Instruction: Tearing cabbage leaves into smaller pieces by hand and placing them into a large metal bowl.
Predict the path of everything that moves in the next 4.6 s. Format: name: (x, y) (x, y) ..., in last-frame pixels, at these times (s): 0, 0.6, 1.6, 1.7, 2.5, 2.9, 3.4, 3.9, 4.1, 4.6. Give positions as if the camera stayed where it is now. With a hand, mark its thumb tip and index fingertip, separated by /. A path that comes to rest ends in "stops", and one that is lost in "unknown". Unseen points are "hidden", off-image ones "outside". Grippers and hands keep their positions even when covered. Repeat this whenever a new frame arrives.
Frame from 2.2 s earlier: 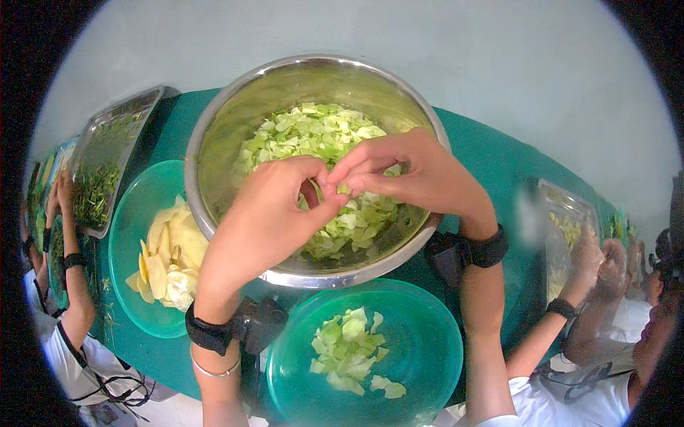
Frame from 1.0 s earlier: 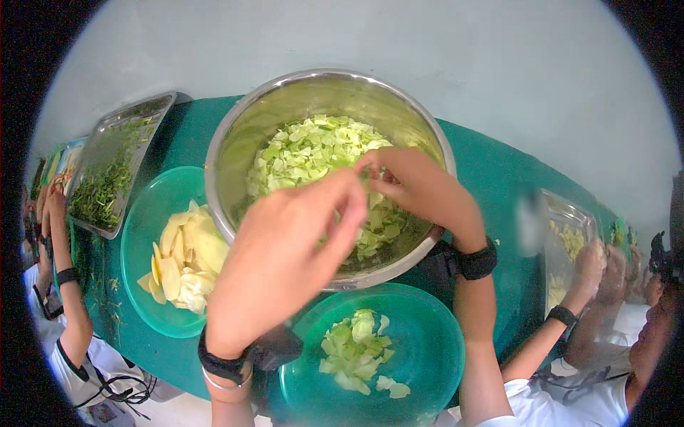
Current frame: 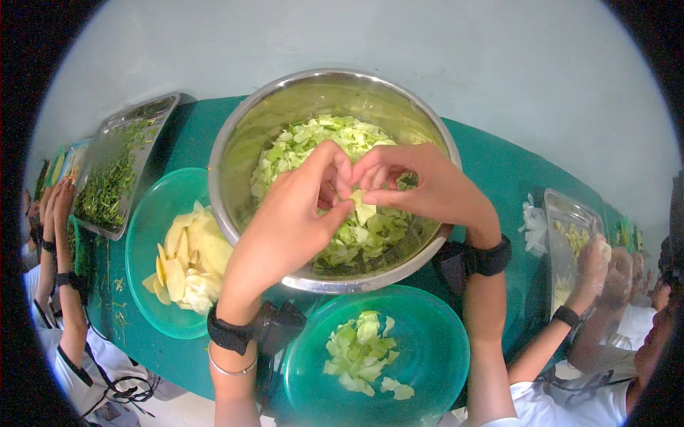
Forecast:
pale green cabbage leaf piece: (362, 205) hidden (346, 195) (347, 193) (353, 195) (350, 191) (337, 189) (329, 191) (328, 188) (325, 180)
left hand: (351, 209)/(346, 175) (323, 212)/(329, 203) (344, 207)/(343, 179) (345, 207)/(344, 178) (340, 204)/(336, 199) (336, 203)/(333, 198) (333, 200)/(335, 189) (333, 197)/(330, 190) (329, 193)/(324, 187) (326, 184)/(322, 174)
right hand: (367, 200)/(352, 182) (385, 194)/(375, 191) (371, 201)/(363, 186) (371, 203)/(363, 186) (365, 198)/(374, 186) (365, 197)/(374, 181) (370, 183)/(376, 179) (396, 215)/(393, 210) (395, 217)/(395, 209) (395, 231)/(394, 224)

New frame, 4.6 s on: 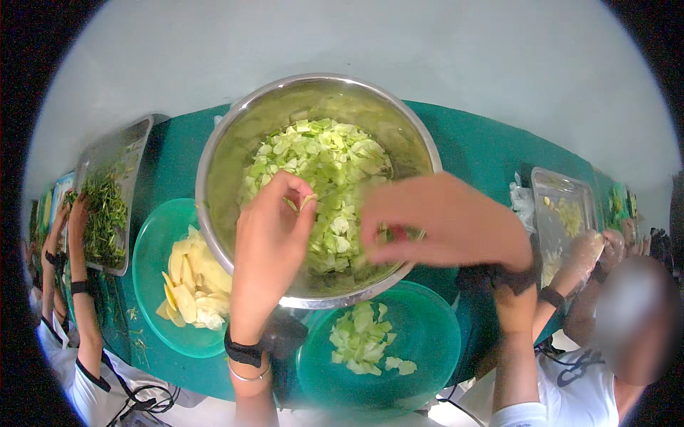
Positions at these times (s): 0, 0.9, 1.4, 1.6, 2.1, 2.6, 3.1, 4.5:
pale green cabbage leaf piece: (307, 200) (312, 209) (321, 216) (323, 211) hidden hidden hidden hidden
left hand: (309, 204)/(303, 194) (318, 212)/(318, 203) (315, 222)/(309, 200) (312, 222)/(310, 198) (308, 216)/(309, 201) (314, 217)/(311, 210) (315, 218)/(309, 205) (320, 217)/(318, 213)
right hand: (377, 250)/(376, 240) (389, 368)/(373, 362) (323, 228)/(321, 203) (326, 220)/(323, 199) (359, 193)/(358, 183) (384, 191)/(383, 186) (385, 198)/(382, 191) (377, 190)/(360, 177)

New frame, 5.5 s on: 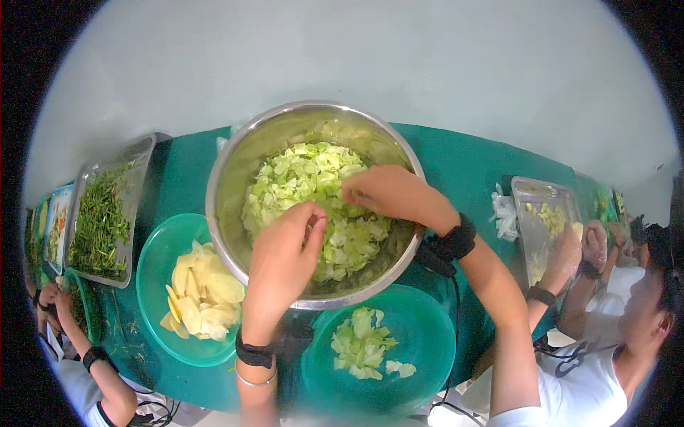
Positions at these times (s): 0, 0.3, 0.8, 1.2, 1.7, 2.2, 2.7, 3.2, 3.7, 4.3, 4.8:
small pale cabbage piece: hidden hidden hidden hidden hidden hidden hidden (364, 206) (331, 224) hidden hidden
left hand: (320, 224)/(317, 221) (321, 224)/(318, 221) (325, 225)/(323, 221) (327, 221)/(322, 217) (325, 220)/(323, 211) (316, 218)/(315, 208) (326, 225)/(318, 219) (331, 227)/(326, 219) (337, 234)/(325, 228) (333, 233)/(326, 231) (331, 223)/(322, 221)
right hand: (357, 200)/(355, 197) (358, 193)/(359, 188) (356, 183)/(352, 173) (364, 193)/(357, 183) (393, 349)/(361, 344) (377, 196)/(358, 174) (378, 204)/(374, 191) (364, 207)/(356, 198) (336, 234)/(335, 220) (333, 228)/(335, 215) (364, 194)/(363, 190)

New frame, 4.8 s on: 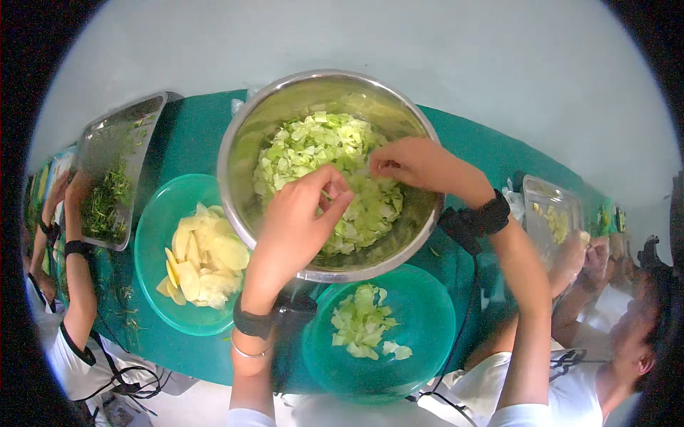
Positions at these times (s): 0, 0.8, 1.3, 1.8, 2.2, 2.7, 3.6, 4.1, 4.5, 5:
light green cabbage strip: hidden hidden hidden hidden hidden hidden (353, 197) (362, 179) (343, 192) (333, 186)
left hand: (349, 195)/(340, 192) (341, 196)/(337, 189) (339, 197)/(335, 189) (342, 199)/(343, 181) (344, 201)/(344, 183) (338, 199)/(341, 187) (349, 208)/(342, 193) (332, 199)/(328, 191) (345, 199)/(338, 182) (338, 192)/(332, 186)
right hand: (381, 171)/(381, 167) (385, 173)/(378, 167) (392, 161)/(390, 150) (390, 320)/(387, 314) (394, 336)/(383, 325) (378, 226)/(376, 215) (366, 203)/(370, 189) (371, 181)/(375, 180) (355, 185)/(358, 192) (371, 193)/(375, 186)

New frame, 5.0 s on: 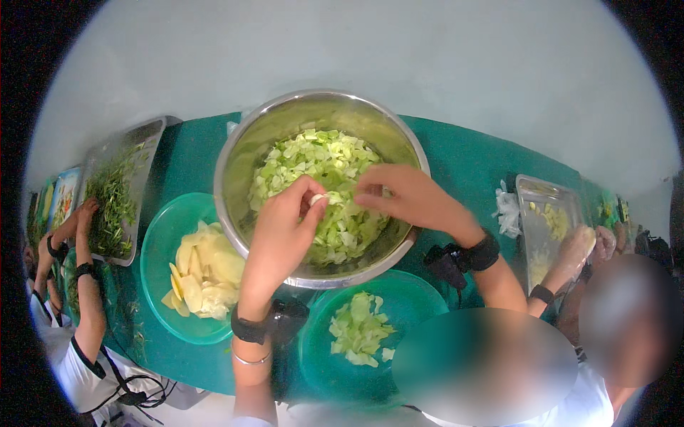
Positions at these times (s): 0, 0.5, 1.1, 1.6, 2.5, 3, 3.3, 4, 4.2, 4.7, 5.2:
flat pale cabbage piece: hidden hidden hidden (354, 184) (347, 236) (383, 302) hidden hidden hidden hidden hidden
left hand: (325, 204)/(319, 200) (322, 215)/(315, 210) (328, 221)/(323, 211) (329, 210)/(330, 207) (344, 245)/(341, 248) (348, 274)/(353, 266) (341, 252)/(349, 242) (328, 215)/(334, 212) (330, 218)/(337, 218) (321, 209)/(331, 205) (319, 208)/(327, 203)
right hand: (357, 203)/(362, 197) (366, 184)/(366, 180) (369, 191)/(372, 187) (359, 182)/(359, 175) (361, 238)/(360, 238) (391, 303)/(394, 286) (378, 349)/(372, 341) (372, 247)/(364, 229) (362, 241)/(358, 226) (373, 210)/(382, 201) (374, 192)/(381, 187)

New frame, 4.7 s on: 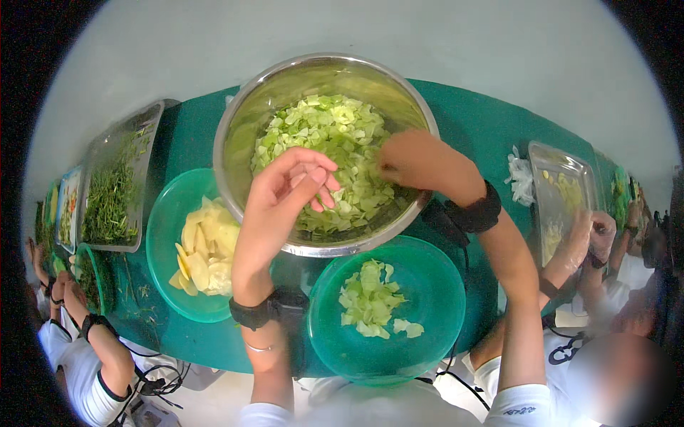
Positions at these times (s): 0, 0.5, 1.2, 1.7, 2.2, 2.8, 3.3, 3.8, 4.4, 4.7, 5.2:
left hand: (322, 173)/(333, 169) (320, 172)/(329, 167) (313, 165)/(319, 156) (328, 173)/(335, 172) (335, 183)/(340, 183) (340, 177)/(346, 184) (334, 173)/(342, 179) (332, 179)/(343, 185) (332, 170)/(337, 174) (335, 174)/(340, 174) (333, 180)/(341, 177)
right hand: (380, 174)/(389, 165) (380, 156)/(387, 151) (370, 173)/(369, 165) (369, 159)/(364, 154) (370, 208)/(360, 208) (381, 176)/(374, 175) (367, 177)/(364, 177) (369, 181)/(367, 177) (372, 175)/(364, 170) (380, 165)/(371, 158) (380, 191)/(369, 180)

